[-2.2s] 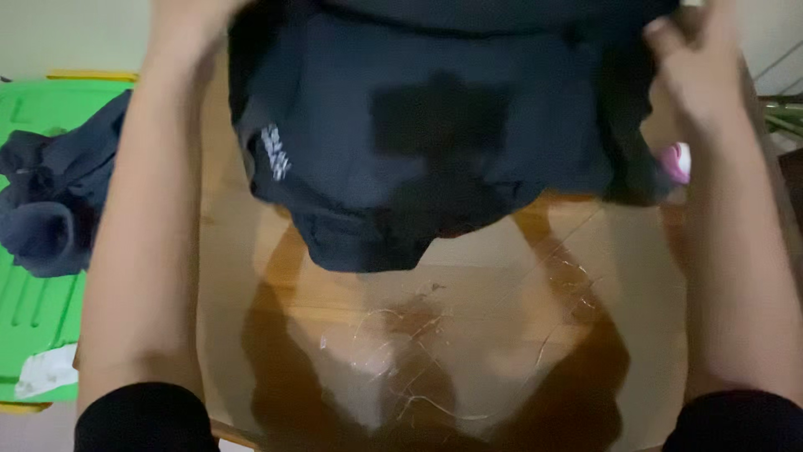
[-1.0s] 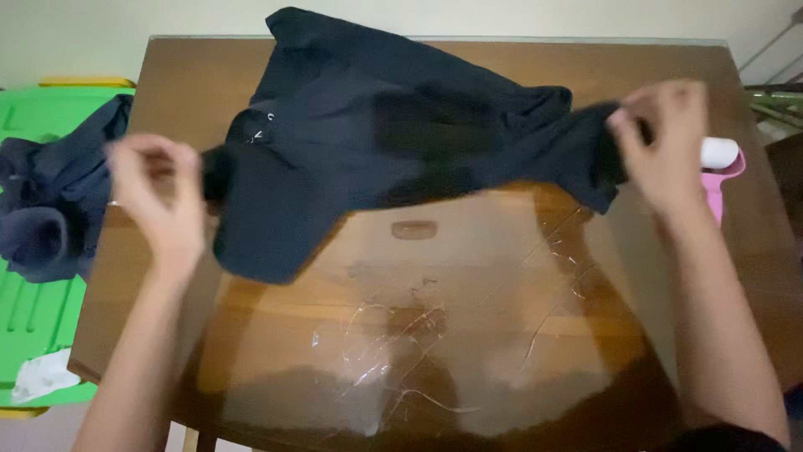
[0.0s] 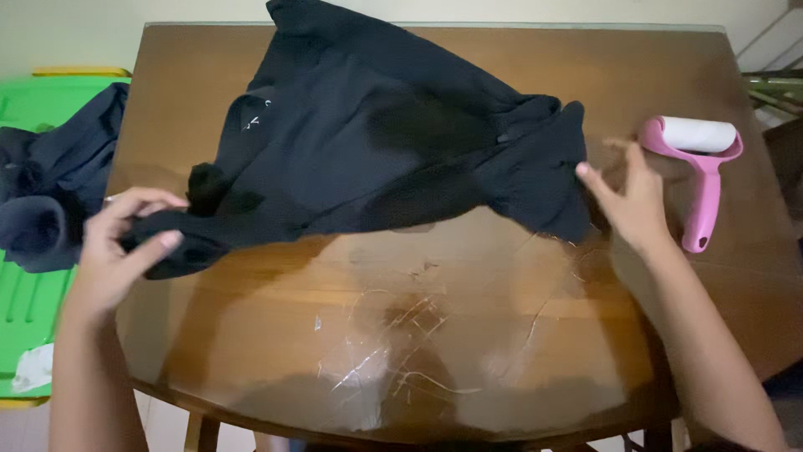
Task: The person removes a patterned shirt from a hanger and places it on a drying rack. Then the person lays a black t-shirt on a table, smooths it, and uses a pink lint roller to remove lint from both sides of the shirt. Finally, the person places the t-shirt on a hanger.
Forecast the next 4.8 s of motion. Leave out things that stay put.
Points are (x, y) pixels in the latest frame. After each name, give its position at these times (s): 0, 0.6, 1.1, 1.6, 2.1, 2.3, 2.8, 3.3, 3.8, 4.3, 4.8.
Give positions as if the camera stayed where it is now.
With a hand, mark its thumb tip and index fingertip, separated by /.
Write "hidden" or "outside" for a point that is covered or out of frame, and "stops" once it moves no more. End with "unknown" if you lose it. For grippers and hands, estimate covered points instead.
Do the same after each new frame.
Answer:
black t-shirt with white lettering: (383, 144) (390, 129) (392, 165) (408, 23) (391, 143) (390, 145) (389, 150) (392, 156) (405, 211) (403, 231) (424, 230)
left hand: (174, 243)/(174, 211) (84, 222)/(67, 196) (153, 231)/(165, 226) outside/(140, 4) (115, 273)/(123, 225) (174, 260)/(148, 271) (134, 275)/(128, 272) (212, 283)/(209, 249) (257, 282)/(239, 230) (215, 293)/(199, 258) (264, 107)/(252, 89)
right hand: (577, 173)/(607, 144) (711, 122)/(700, 129) (631, 199)/(631, 190) outside (659, 196)/(671, 180) (609, 208)/(631, 192) (690, 218)/(684, 224) (620, 242)/(614, 207) (599, 250)/(594, 218) (615, 248)/(630, 239) (598, 105)/(619, 90)

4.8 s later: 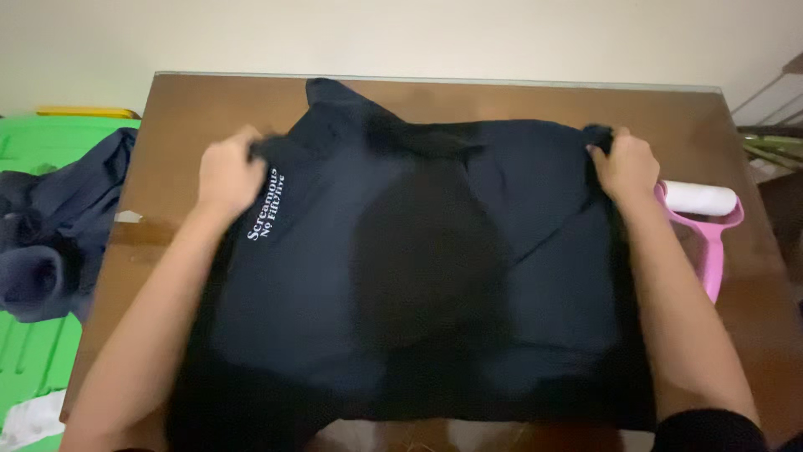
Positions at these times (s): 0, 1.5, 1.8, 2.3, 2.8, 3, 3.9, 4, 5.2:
black t-shirt with white lettering: (420, 270) (403, 219) (401, 224) (379, 227) (378, 234) (381, 232) (395, 243) (395, 248) (399, 266)
left hand: (264, 151)/(254, 133) (312, 127)/(291, 92) (294, 134)/(278, 107) (173, 324)/(140, 339) (135, 339)/(142, 357) (177, 369)/(172, 369) (232, 322)/(207, 278) (229, 325)/(204, 281) (50, 377)/(35, 394)
right hand: (589, 150)/(608, 136) (550, 128)/(561, 102) (571, 132)/(587, 99) (617, 303)/(629, 303) (664, 293)/(668, 301) (641, 310)/(654, 316) (715, 339)/(722, 341) (709, 340)/(720, 346) (777, 338)/(772, 335)

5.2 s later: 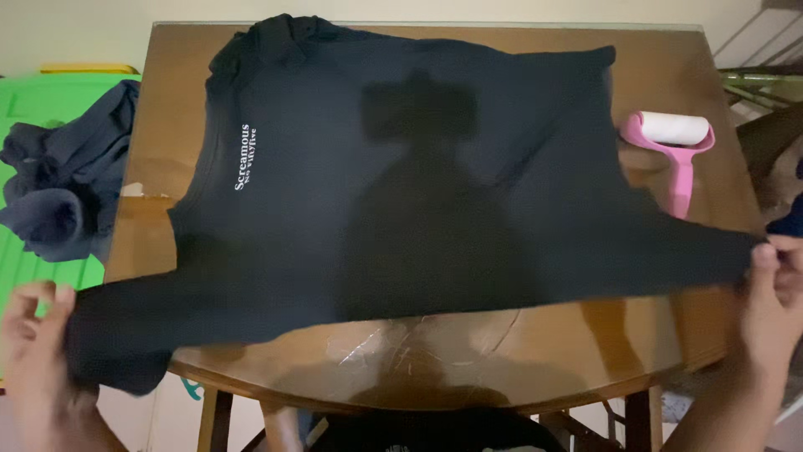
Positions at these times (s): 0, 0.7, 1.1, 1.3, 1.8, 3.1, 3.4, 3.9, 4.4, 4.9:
black t-shirt with white lettering: (401, 195) (407, 147) (412, 4) (373, 75) (396, 148) (399, 170) (394, 183) (404, 182) (397, 181) (396, 176)
left hand: (76, 298)/(64, 313) (168, 117)/(184, 97) unknown
right hand: (759, 259)/(755, 258) (644, 163)/(629, 146) outside (732, 156)/(726, 104) (637, 240)/(601, 209) (467, 156)/(472, 109) (525, 129)/(538, 91) (399, 164)/(408, 109) (551, 105)/(570, 74) (540, 218)/(540, 179)

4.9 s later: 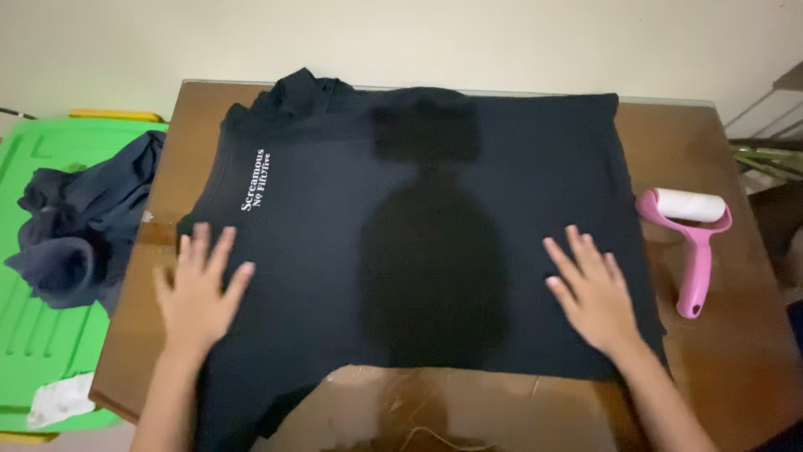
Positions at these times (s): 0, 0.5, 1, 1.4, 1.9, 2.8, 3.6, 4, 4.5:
pink lint roller: (691, 230) (691, 230) (691, 230) (691, 230) (691, 230) (665, 205) (279, 287) (315, 294) (531, 288)
left hand: (250, 268)/(229, 228) (211, 313)/(182, 327) (302, 394)/(283, 380) (285, 383)/(275, 379) (307, 412)/(299, 400) (215, 259)/(204, 251) (226, 237)/(230, 210) (220, 236)/(223, 210) (272, 249)/(271, 217)
right hand: (550, 278)/(549, 239) (630, 317)/(652, 317) (640, 315)/(676, 306) (629, 317)/(663, 302) (634, 312)/(660, 301) (701, 249)/(709, 253) (326, 291)/(297, 274) (370, 285)/(328, 280) (587, 286)/(542, 276)

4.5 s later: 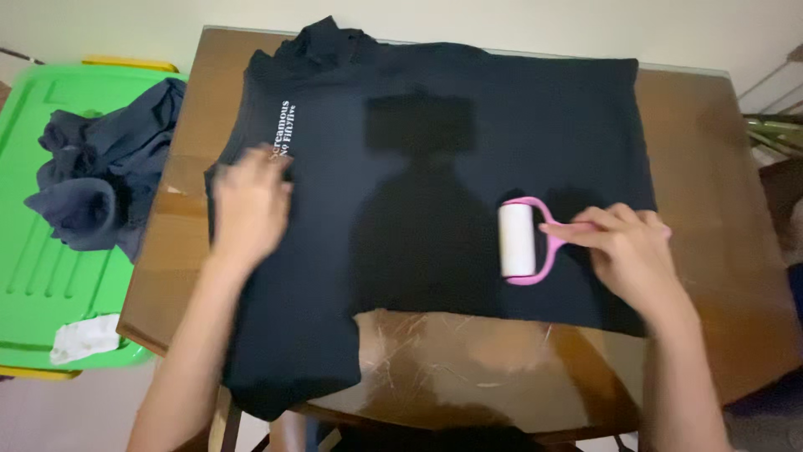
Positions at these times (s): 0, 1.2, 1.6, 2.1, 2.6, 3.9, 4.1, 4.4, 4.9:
pink lint roller: (542, 237) (620, 257) (627, 164) (638, 250) (622, 183) (492, 167) (466, 164) (340, 151) (327, 149)
left hand: (283, 195)/(282, 163) (367, 192)/(365, 161) (304, 164)/(289, 134) (299, 161)/(283, 128) (291, 161)/(280, 131) (251, 155)/(245, 130) (244, 155)/(230, 132) (235, 154)/(221, 141) (255, 148)/(262, 131)
right hand: (595, 243)/(551, 232) (633, 303)/(628, 255) (624, 192)/(633, 162) (663, 290)/(662, 247) (653, 225)/(638, 181) (553, 177)/(488, 162) (521, 174)/(466, 155) (381, 154)/(343, 146) (379, 155)/(330, 142)

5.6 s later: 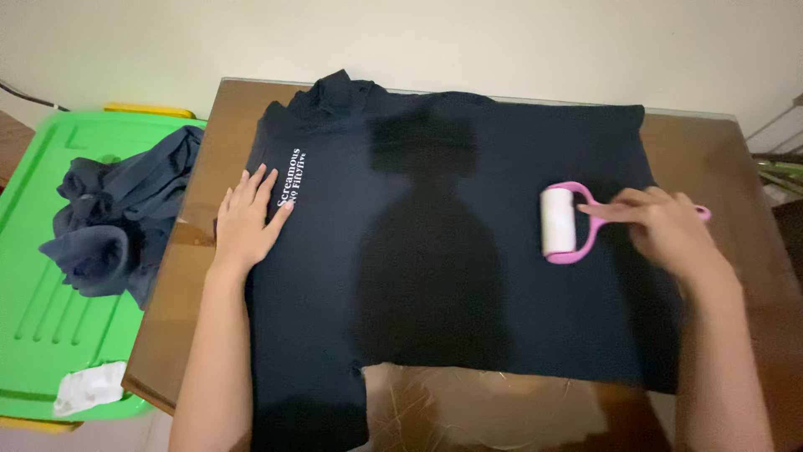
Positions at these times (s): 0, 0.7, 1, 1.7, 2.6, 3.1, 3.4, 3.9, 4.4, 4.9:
pink lint roller: (583, 218) (379, 227) (471, 233) (266, 227) (257, 261) (432, 278) (473, 284) (465, 299) (534, 301) (529, 302)
left hand: (290, 204)/(274, 170) (286, 202)/(274, 170) (256, 215)/(255, 184) (227, 227)/(232, 201) (224, 226)/(226, 201) (227, 223)/(216, 198) (346, 250)/(345, 223) (353, 253)/(356, 220) stops
right hand: (639, 226)/(588, 215) (429, 240)/(378, 220) (528, 247)/(475, 228) (316, 246)/(269, 223) (316, 272)/(260, 259) (505, 301)/(439, 276) (536, 293)/(474, 283) (532, 314)/(471, 300) (604, 320)/(549, 300) (593, 314)/(541, 300)

